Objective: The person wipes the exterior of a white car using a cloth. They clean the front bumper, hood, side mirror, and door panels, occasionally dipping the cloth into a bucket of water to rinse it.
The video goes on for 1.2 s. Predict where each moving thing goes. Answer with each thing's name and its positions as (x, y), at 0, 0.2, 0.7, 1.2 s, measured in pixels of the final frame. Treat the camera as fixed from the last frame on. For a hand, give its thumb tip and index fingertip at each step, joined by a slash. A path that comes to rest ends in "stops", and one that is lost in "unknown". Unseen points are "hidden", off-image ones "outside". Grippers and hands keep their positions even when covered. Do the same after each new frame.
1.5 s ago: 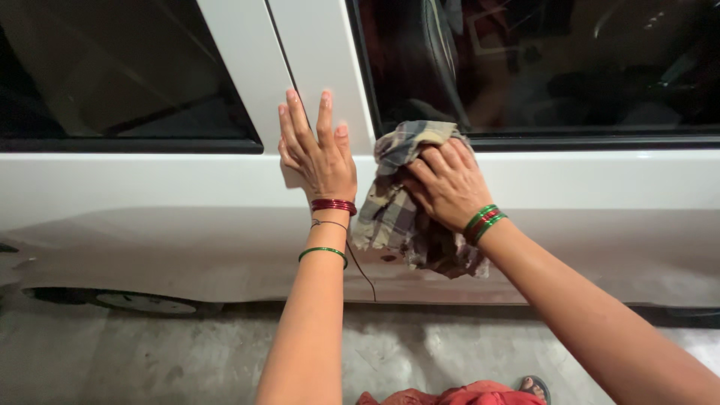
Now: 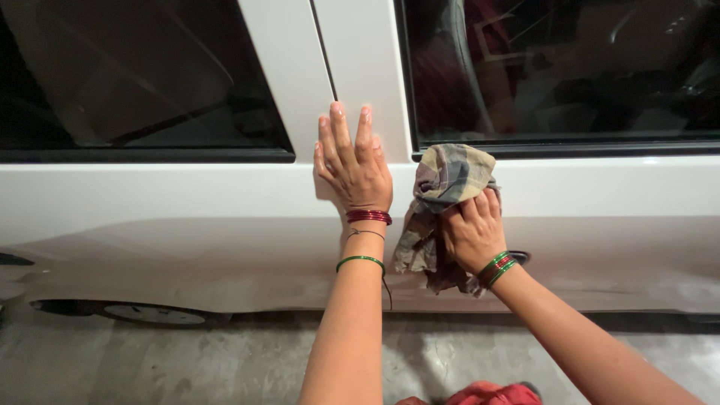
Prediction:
plaid cloth: (443, 200) (435, 198) (412, 154) (407, 111)
left hand: (373, 139)/(365, 109) (372, 139)/(364, 109) (361, 142)/(360, 106) (350, 138)/(339, 103)
right hand: (442, 221)/(441, 199) (430, 218)/(429, 197) (396, 176)/(389, 148) (379, 136)/(375, 112)

